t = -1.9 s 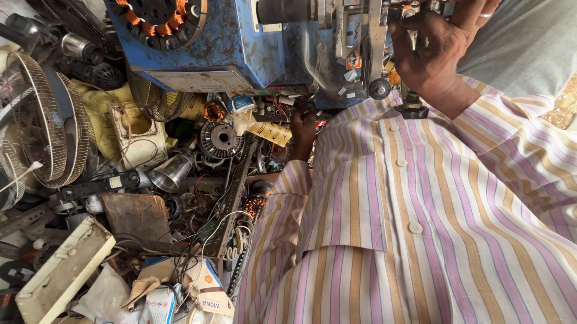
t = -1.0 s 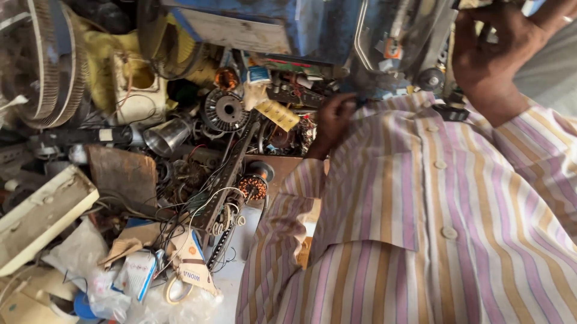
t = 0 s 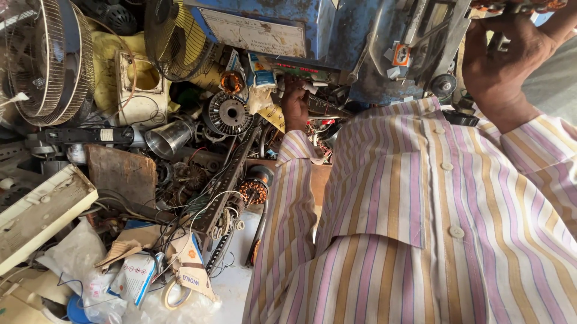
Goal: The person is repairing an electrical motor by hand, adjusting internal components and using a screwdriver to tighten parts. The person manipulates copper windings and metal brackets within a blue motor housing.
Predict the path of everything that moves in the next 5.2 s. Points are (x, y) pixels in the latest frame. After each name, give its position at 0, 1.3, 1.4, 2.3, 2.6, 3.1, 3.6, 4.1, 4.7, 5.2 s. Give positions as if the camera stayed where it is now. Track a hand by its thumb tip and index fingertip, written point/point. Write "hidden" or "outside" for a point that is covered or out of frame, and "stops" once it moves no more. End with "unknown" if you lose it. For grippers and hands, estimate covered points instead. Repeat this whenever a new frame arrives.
copper-wound stator on a steel shaft: (514, 5) (524, 1) (521, 2) (532, 6) (530, 20) (534, 17) outside outside outside outside
left hand: (301, 87)/(295, 72) (299, 84)/(296, 70) (299, 84)/(295, 71) outside outside outside outside (333, 103)/(327, 103) (321, 88)/(319, 79) (314, 84)/(314, 75)
right hand: (484, 38)/(485, 35) (481, 32)/(490, 26) (480, 33)/(491, 25) (482, 45)/(490, 37) (481, 43)/(494, 39) (488, 39)/(500, 36) (483, 35)/(495, 24) (484, 31)/(496, 25) (476, 35)/(489, 27) (477, 31)/(485, 25)

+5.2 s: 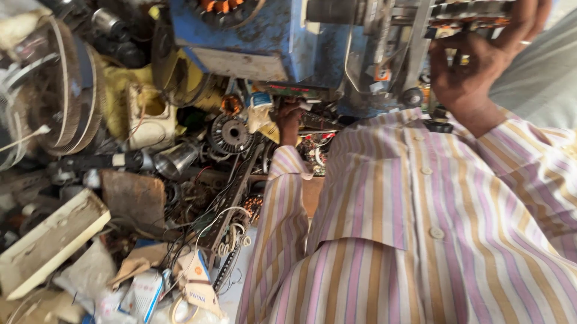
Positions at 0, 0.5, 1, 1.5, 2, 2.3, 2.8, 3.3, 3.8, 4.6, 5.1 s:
copper-wound stator on a steel shaft: (471, 14) (466, 13) (477, 16) (490, 19) (483, 17) (484, 19) (486, 13) (492, 9) stops
left hand: (300, 105)/(299, 97) (294, 101)/(294, 95) (276, 91)/(278, 88) outside outside outside outside outside outside outside outside
right hand: (438, 51)/(444, 45) (440, 55)/(442, 46) (446, 55)/(452, 47) (452, 45)/(461, 44) (448, 49)/(455, 45) (446, 50)/(454, 45) (448, 47)/(454, 44) stops

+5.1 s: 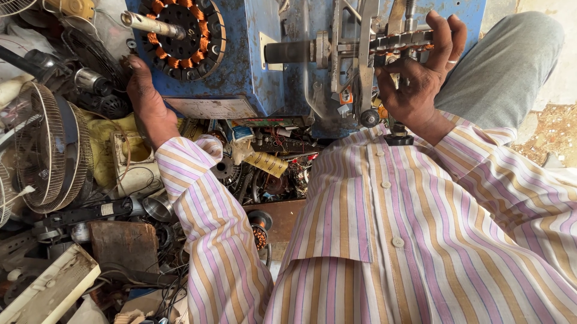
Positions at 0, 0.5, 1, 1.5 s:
copper-wound stator on a steel shaft: (406, 41) (406, 39) (407, 38) (416, 53)
left hand: (133, 62)/(149, 59) (136, 64)/(147, 60) (137, 62)/(144, 58) (143, 73)/(135, 73)
right hand: (382, 73)/(385, 70) (384, 71)/(386, 70) (389, 67)/(395, 66) (391, 78)/(420, 47)

